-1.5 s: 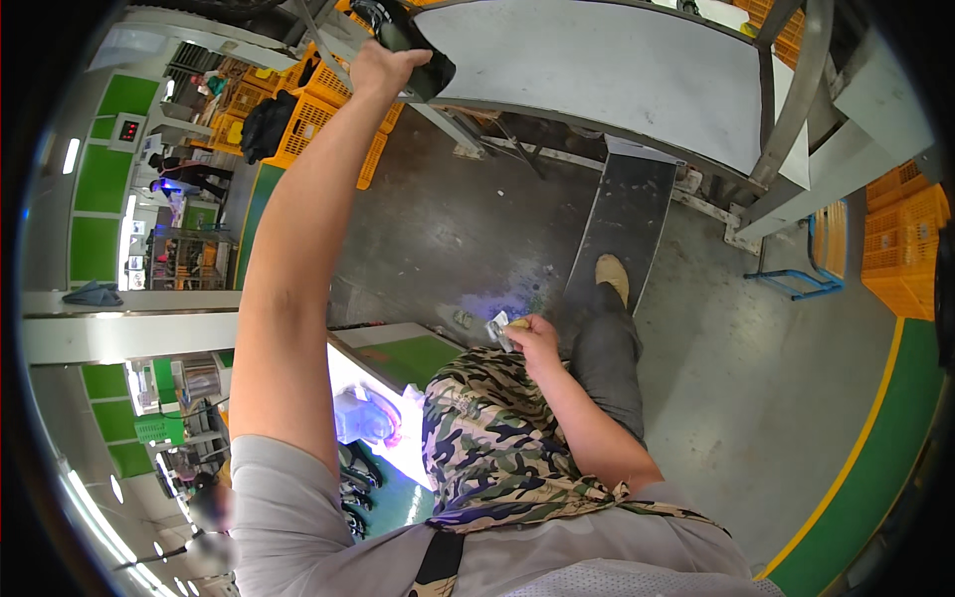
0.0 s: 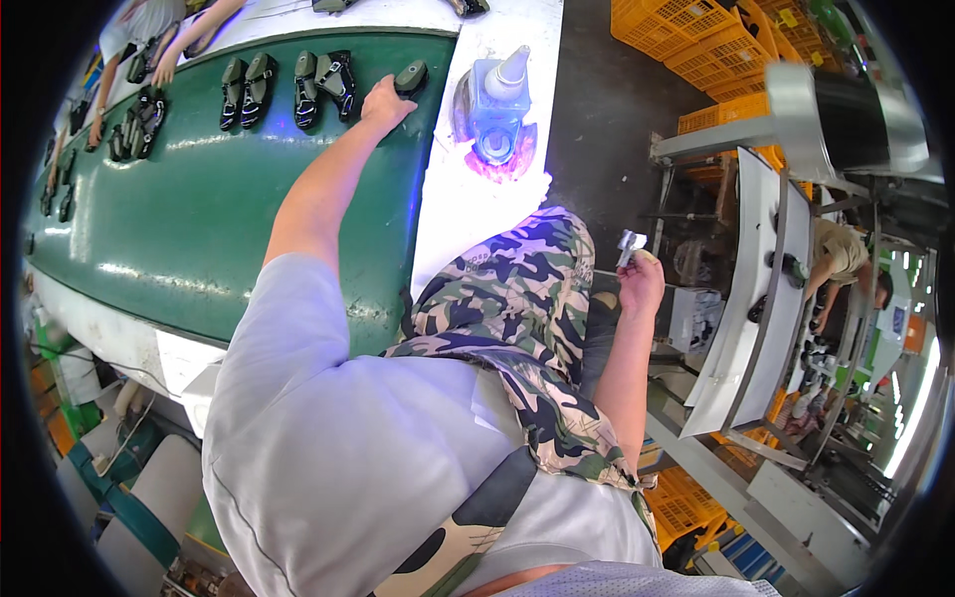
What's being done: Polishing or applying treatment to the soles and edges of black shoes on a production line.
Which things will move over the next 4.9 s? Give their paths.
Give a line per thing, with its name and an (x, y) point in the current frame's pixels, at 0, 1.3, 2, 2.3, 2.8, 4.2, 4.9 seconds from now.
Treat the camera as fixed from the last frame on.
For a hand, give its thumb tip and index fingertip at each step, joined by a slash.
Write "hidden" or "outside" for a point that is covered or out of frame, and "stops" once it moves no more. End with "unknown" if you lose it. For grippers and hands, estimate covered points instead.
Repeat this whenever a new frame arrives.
small brush with white cloth: (630, 248) (505, 146) (541, 157) (562, 141) (564, 170) (610, 188) (566, 213)
black glossy shoe: (403, 87) (342, 226) (426, 164) (481, 195) (495, 199) (504, 234) (505, 213)
left hand: (414, 104)/(390, 77) (350, 237)/(325, 226) (450, 180)/(441, 136) (488, 182)/(502, 149) (501, 189)/(522, 156) (484, 259)/(510, 225) (512, 206)/(525, 196)
right hand: (640, 252)/(642, 251) (513, 147)/(513, 146) (553, 156)/(559, 154) (563, 151)/(576, 150) (565, 174)/(578, 173) (605, 191)/(620, 191) (566, 219)/(581, 218)

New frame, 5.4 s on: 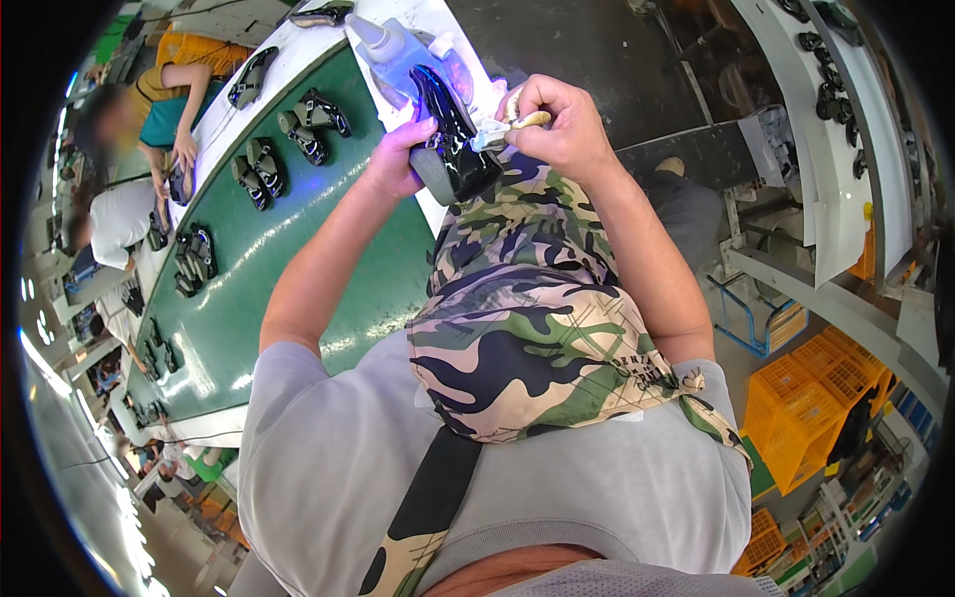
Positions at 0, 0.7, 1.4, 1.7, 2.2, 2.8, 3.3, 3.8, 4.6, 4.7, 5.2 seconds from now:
small brush with white cloth: (503, 128) (595, 108) (641, 126) (637, 126) (650, 138) (663, 130) (668, 128) (652, 112) (578, 77) (581, 78) (522, 68)
black glossy shoe: (451, 137) (489, 101) hidden hidden hidden hidden hidden hidden hidden hidden hidden
black glossy shoe: (324, 113) (324, 113) (324, 113) (324, 113) (324, 113) (351, 96) (338, 93) (351, 137) (356, 224) (358, 212) (432, 116)
left hand: (433, 122)/(454, 105) (465, 82)/(490, 66) unknown
right hand: (514, 135)/(530, 125) (594, 121)/(610, 118) (641, 126)/(646, 132) (635, 126)/(643, 130) (657, 135)/(659, 135) (674, 124)/(673, 124) (678, 122)/(679, 122) (658, 106)/(661, 106) (589, 72)/(600, 74) (586, 71)/(597, 74) (526, 74)/(538, 65)

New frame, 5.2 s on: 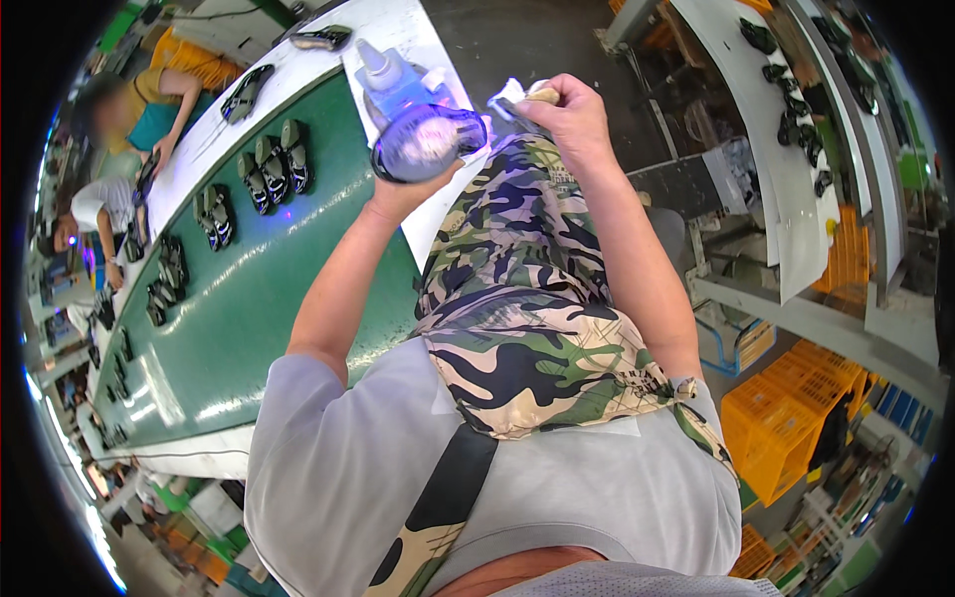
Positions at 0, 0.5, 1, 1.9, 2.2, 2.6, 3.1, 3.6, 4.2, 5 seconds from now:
small brush with white cloth: (518, 100) (524, 112) (530, 100) (516, 122) (511, 142) (524, 166) (552, 142) (591, 146) (630, 168) (631, 178)
black glossy shoe: (428, 142) (469, 172) (485, 150) (478, 172) (477, 165) (473, 156) (470, 145) (493, 106) outside hidden
left hand: (461, 160)/(441, 113) (486, 157)/(481, 117) (490, 182)/(487, 142) (472, 195)/(496, 161) (470, 170)/(488, 154) (469, 142)/(484, 135) (443, 121)/(474, 108) (496, 119)/(486, 85) outside (831, 139)/(829, 110)
right hand: (521, 106)/(533, 98) (529, 114)/(540, 106) (534, 109)/(548, 102) (526, 125)/(536, 121) (517, 148)/(531, 142) (534, 177)/(548, 167) (555, 149)/(567, 146) (590, 155)/(604, 156) (637, 170)/(638, 177) (641, 177)/(642, 181)

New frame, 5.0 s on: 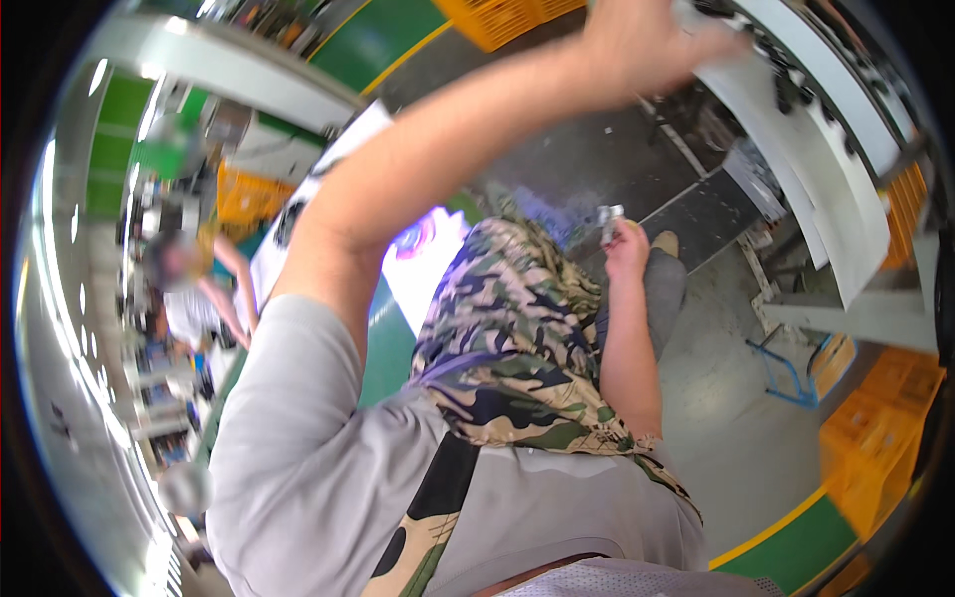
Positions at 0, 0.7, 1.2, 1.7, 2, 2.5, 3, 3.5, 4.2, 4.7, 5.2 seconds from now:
small brush with white cloth: (610, 222) (599, 206) (577, 193) (440, 213) (414, 226) (416, 231) (432, 211) (388, 201) (398, 220) (409, 191) (413, 188)
black glossy shoe: hidden (356, 244) (353, 246) (365, 320) (375, 363) (391, 366) (339, 300) (352, 286) (385, 261) (405, 260) (399, 273)
left hand: (720, 62)/(704, 28) (377, 255)/(356, 257) (365, 243)/(350, 243) (374, 325)/(381, 310) (402, 372)/(384, 348) (403, 368)/(397, 373) (375, 306)/(357, 289) (364, 265)/(351, 249) (398, 248)/(383, 224) (417, 298)/(419, 248) (410, 310)/(427, 258)
right hand: (619, 218)/(624, 221) (605, 200)/(604, 199) (584, 186)/(586, 184) (442, 210)/(446, 208) (419, 226)/(417, 223) (421, 228)/(420, 226) (435, 205)/(437, 201) (392, 206)/(398, 197) (399, 221)/(409, 210) (413, 200)/(420, 189) (419, 192)/(425, 181)

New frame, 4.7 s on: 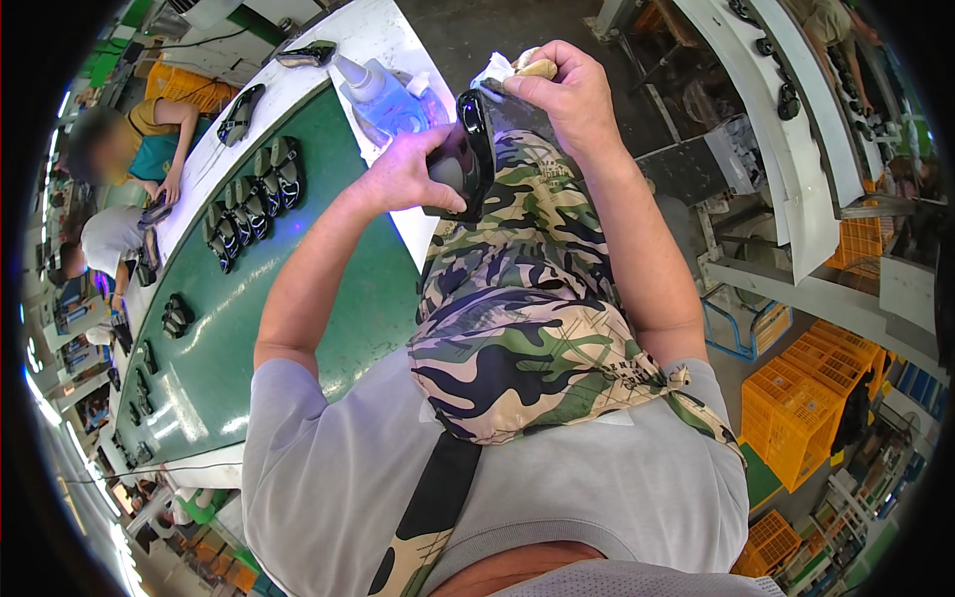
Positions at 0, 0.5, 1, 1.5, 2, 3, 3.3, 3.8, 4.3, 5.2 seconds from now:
small brush with white cloth: (507, 73) (515, 72) (510, 100) (497, 144) (514, 154) (622, 127) (613, 156) (614, 156) (619, 157) (638, 154)
black glossy shoe: (466, 154) (466, 169) (459, 177) (452, 156) (458, 155) (509, 27) hidden hidden hidden hidden
left hand: (456, 204)/(464, 144) (457, 218)/(480, 157) (459, 194)/(484, 158) (445, 141)/(467, 130) (442, 137)/(462, 127) (507, 38)/(502, 1) unknown
right hand: (509, 85)/(523, 75) (524, 78)/(533, 69) (515, 109)/(530, 100) (503, 151)/(517, 141) (526, 160)/(542, 152) (628, 137)/(631, 139) (622, 158)/(624, 160) (621, 156)/(623, 161) (622, 159)/(628, 161) (649, 147)/(645, 147)

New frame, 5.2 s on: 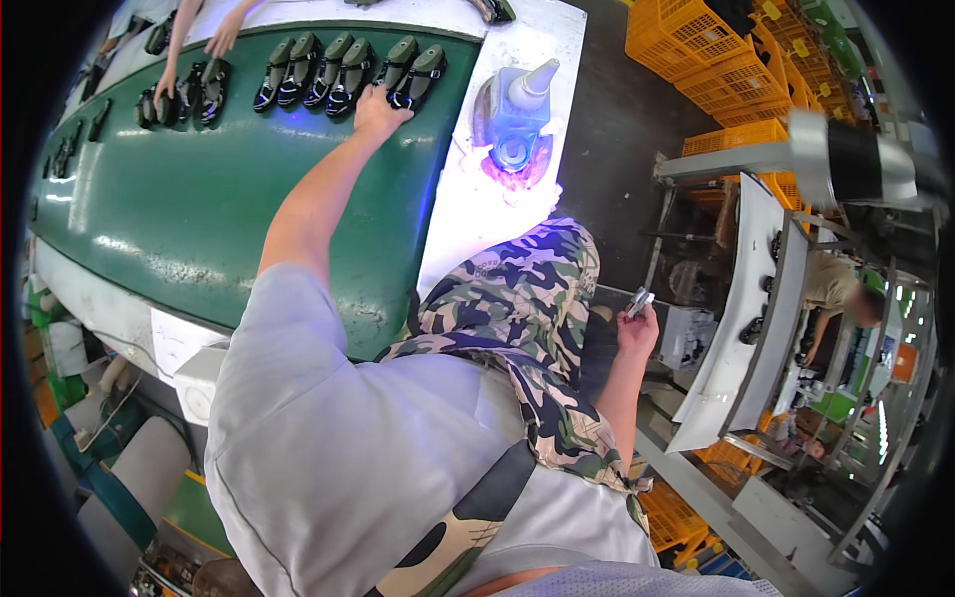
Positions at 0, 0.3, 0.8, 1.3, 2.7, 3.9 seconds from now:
small brush with white cloth: (639, 303) (644, 314) (624, 223) (524, 155) (567, 158) (602, 182)
black glossy shoe: (419, 78) (425, 72) (412, 149) (302, 206) (339, 265) (339, 265)
black glossy shoe: (392, 69) (398, 60) (401, 112) (330, 204) (516, 177) (579, 248)
left hand: (407, 114)/(383, 84) (439, 83)/(417, 58) (401, 160)/(413, 146) (305, 270)/(320, 235) (497, 186)/(495, 146) (492, 247)/(511, 199)
right hand: (650, 305)/(647, 303) (656, 316)/(654, 315) (636, 223)/(634, 224) (530, 158)/(532, 156) (571, 164)/(584, 163) (599, 189)/(618, 191)

